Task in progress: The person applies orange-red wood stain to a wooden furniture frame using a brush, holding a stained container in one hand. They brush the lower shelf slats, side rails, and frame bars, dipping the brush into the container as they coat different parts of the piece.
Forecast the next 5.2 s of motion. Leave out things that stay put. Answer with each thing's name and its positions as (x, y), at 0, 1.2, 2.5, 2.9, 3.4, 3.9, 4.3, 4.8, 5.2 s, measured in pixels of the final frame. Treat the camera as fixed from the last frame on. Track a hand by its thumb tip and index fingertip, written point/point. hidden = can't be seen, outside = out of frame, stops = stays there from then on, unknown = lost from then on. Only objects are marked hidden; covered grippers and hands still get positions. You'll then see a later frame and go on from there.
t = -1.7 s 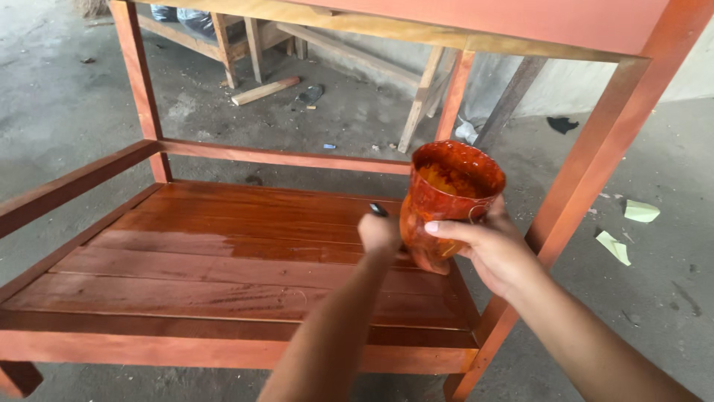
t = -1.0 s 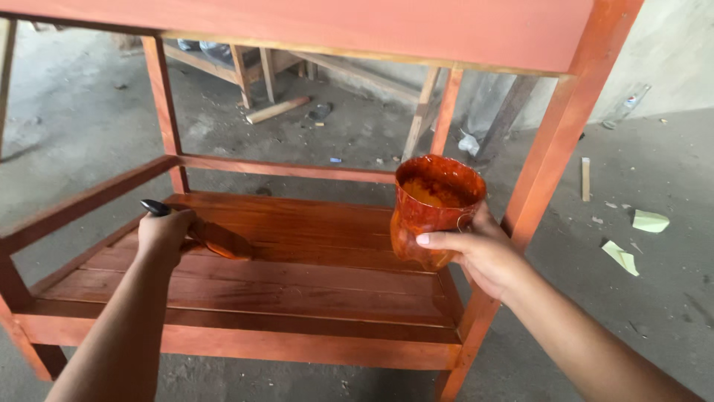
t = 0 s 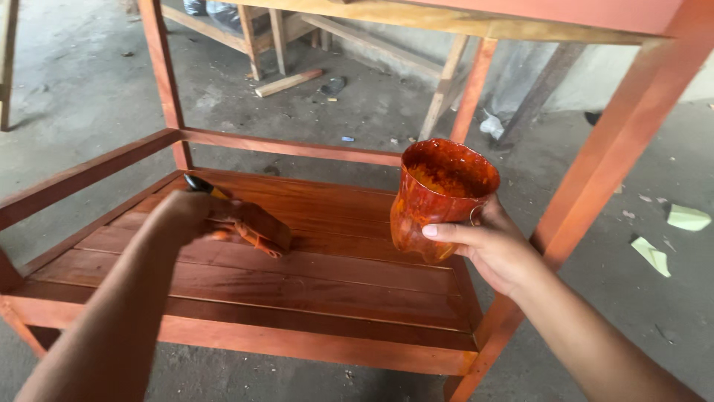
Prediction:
paintbrush with black and yellow handle: (236, 214) (403, 199) (244, 235) (154, 218) (149, 207) (149, 210) (298, 229) (292, 226) (134, 221)
orange-stained cut plastic bottle container: (442, 200) (456, 199) (385, 197) (360, 200) (370, 200) (364, 202) (392, 185) (424, 199) (395, 212)
left hand: (237, 201)/(234, 207) (426, 199)/(417, 209) (283, 225)/(282, 226) (213, 199)/(213, 201) (201, 181)/(201, 184) (199, 188)/(197, 189) (339, 213)/(336, 215) (278, 198)/(281, 205) (128, 200)/(124, 201)
right hand: (431, 233)/(448, 179) (447, 231)/(470, 171) (373, 223)/(390, 178) (349, 228)/(375, 186) (357, 226)/(374, 188) (353, 229)/(368, 189) (382, 220)/(391, 164) (413, 233)/(428, 181) (386, 246)/(393, 199)

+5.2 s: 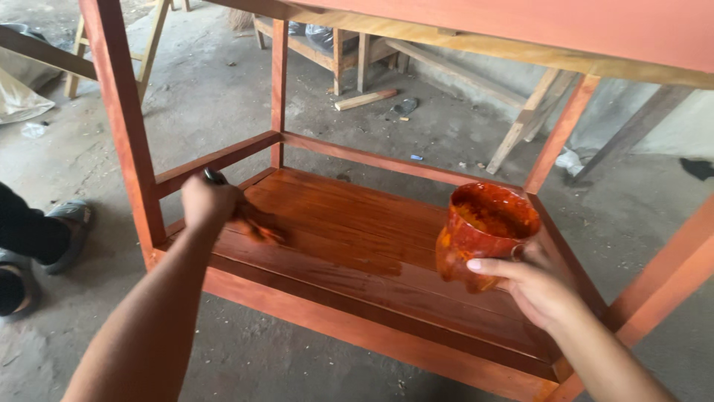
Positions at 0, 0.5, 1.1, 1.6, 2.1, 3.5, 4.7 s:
paintbrush with black and yellow handle: (240, 209) (376, 265) (250, 222) (209, 210) (227, 206) (346, 233) (362, 238)
orange-stained cut plastic bottle container: (485, 234) (487, 224) (428, 227) (434, 228) (452, 230) (521, 234) (528, 232)
left hand: (239, 191)/(235, 191) (415, 272)/(415, 269) (305, 219)/(302, 219) (258, 198)/(264, 199) (268, 200)/(272, 195) (343, 209)/(340, 209) (357, 212)/(355, 220)
right hand: (476, 265)/(482, 221) (478, 254)/(489, 196) (422, 256)/(433, 215) (425, 255)/(437, 214) (442, 260)/(451, 213) (508, 266)/(525, 209) (523, 270)/(528, 214)

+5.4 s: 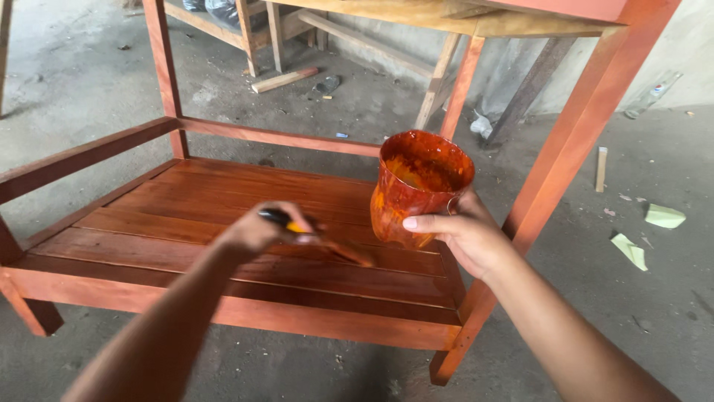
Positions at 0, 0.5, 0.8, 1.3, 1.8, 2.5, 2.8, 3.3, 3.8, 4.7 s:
paintbrush with black and yellow handle: (316, 237) (369, 241) (220, 220) (401, 249) (202, 241) (297, 249) (388, 252) (204, 231) (412, 269) (297, 241)
orange-stained cut plastic bottle container: (419, 188) (442, 187) (427, 193) (427, 186) (406, 205) (412, 192) (432, 181) (426, 188) (413, 194) (417, 195)
left hand: (302, 241)/(305, 234) (366, 240)/(364, 236) (216, 223)/(221, 218) (393, 256)/(397, 245) (194, 222)/(197, 217) (297, 228)/(293, 236) (385, 236)/(376, 238) (205, 207)/(201, 217) (395, 233)/(388, 229) (297, 220)/(290, 230)
right hand: (412, 225)/(415, 174) (433, 221)/(445, 167) (419, 232)/(421, 183) (418, 223)/(421, 174) (399, 239)/(407, 186) (403, 224)/(399, 181) (428, 215)/(437, 163) (430, 222)/(419, 172) (425, 233)/(402, 196) (429, 232)/(407, 176)

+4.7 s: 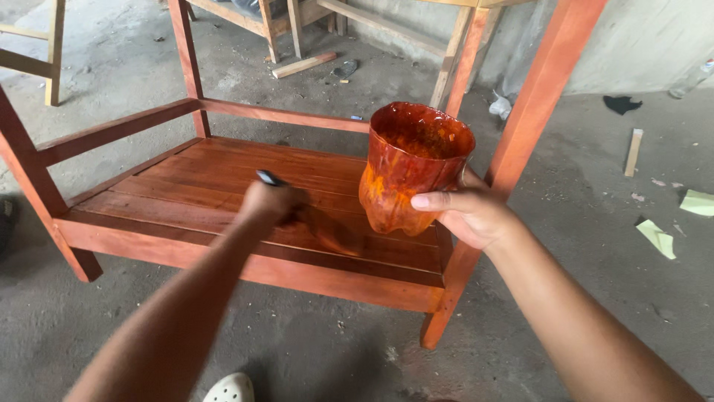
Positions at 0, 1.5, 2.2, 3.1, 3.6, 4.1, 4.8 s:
paintbrush with black and yellow handle: (309, 217) (219, 195) (355, 216) (254, 203) (173, 179) (190, 211) (187, 157)
orange-stained cut plastic bottle container: (414, 168) (398, 193) (415, 197) (366, 185) (352, 181) (339, 173) (341, 173)
left hand: (309, 197)/(302, 205) (211, 178)/(207, 185) (357, 217)/(350, 213) (255, 180)/(257, 188) (176, 169)/(169, 167) (235, 203)/(232, 206) (189, 169)/(187, 171)
right hand: (422, 202)/(407, 150) (378, 216)/(426, 176) (400, 216)/(442, 178) (349, 206)/(384, 160) (336, 202)/(375, 159) (326, 194)/(358, 149) (329, 195)/(362, 154)

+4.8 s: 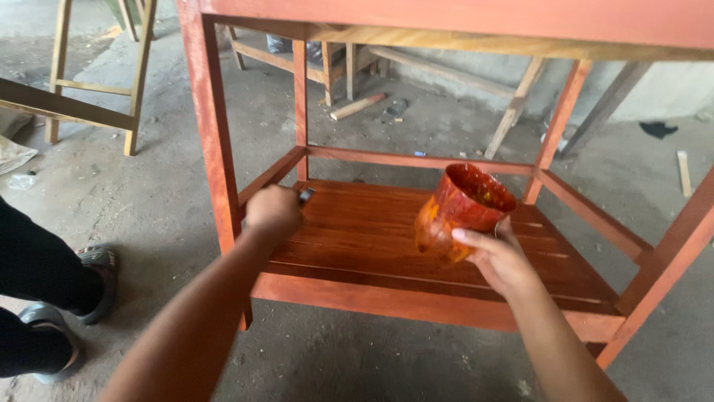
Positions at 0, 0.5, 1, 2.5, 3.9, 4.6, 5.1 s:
paintbrush with black and yellow handle: (293, 201) (359, 240) (316, 232) (440, 305) (300, 286) (287, 299) (267, 311)
orange-stained cut plastic bottle container: (463, 212) (496, 200) (488, 218) (536, 214) (481, 264) (540, 301) (568, 334)
left hand: (297, 212)/(293, 214) (375, 239)/(372, 245) (334, 227)/(328, 230) (449, 318)/(456, 308) (297, 284)/(296, 287) (300, 306)/(296, 297) (267, 319)/(271, 326)
right hand: (460, 233)/(476, 193) (489, 221)/(509, 177) (480, 240)/(500, 198) (527, 236)/(543, 194) (458, 295)/(490, 247) (512, 332)/(530, 288) (540, 360)/(573, 308)

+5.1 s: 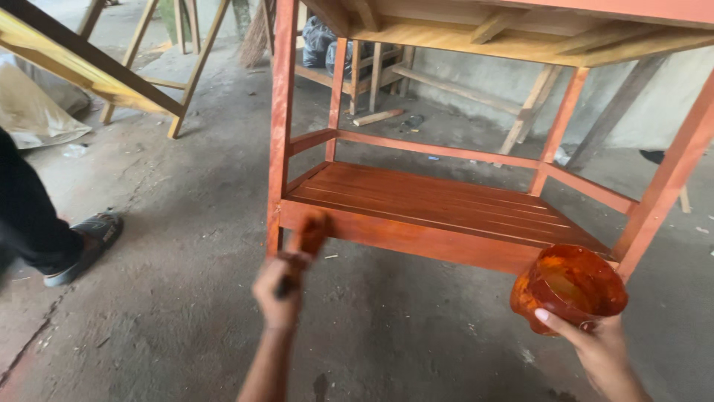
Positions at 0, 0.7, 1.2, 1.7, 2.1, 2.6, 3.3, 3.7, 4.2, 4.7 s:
paintbrush with black and yellow handle: (300, 252) (481, 283) (634, 307) (593, 312) (666, 172) outside (665, 249) (635, 107) (646, 139) (618, 203)
orange-stained cut plastic bottle container: (568, 289) (701, 365) outside outside outside outside outside outside outside outside
left hand: (299, 260)/(303, 264) (494, 308)/(501, 290) (648, 335)/(657, 328) (607, 318)/(608, 320) (680, 168)/(673, 164) outside (655, 261)/(658, 264) (620, 93)/(622, 98) (648, 125)/(644, 143) (623, 188)/(627, 197)
right hand: (543, 313)/(572, 268) (662, 381)/(695, 360) outside (690, 388)/outside (697, 355)/outside outside outside outside outside outside

